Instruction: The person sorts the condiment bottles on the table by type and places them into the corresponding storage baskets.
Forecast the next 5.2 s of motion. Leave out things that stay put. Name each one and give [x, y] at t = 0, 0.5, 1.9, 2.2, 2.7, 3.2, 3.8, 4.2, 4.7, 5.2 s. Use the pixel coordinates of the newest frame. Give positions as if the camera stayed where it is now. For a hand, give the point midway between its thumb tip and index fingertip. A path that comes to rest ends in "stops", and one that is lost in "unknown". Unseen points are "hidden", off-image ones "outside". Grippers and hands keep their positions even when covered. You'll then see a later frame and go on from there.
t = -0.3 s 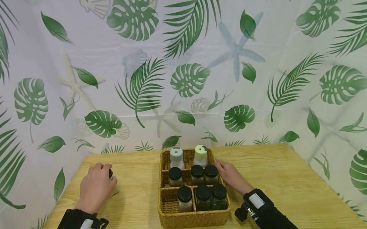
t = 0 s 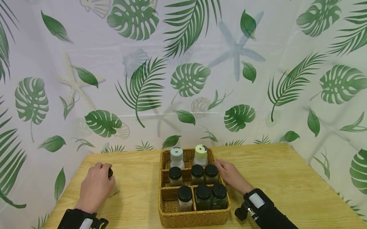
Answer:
glass spice jar with black lid: [112, 181] [115, 183] [148, 182] [158, 186] [168, 189] [170, 197] [170, 201] [168, 196] stops
woven wicker storage basket: [193, 188] [193, 188] [193, 188] [193, 188] [193, 188] [193, 188] [193, 188] [193, 188] [193, 188] [192, 180]
left hand: [123, 167] [126, 167] [159, 166] [168, 170] [176, 175] [178, 183] [180, 189] [173, 170] [169, 175] [169, 168]

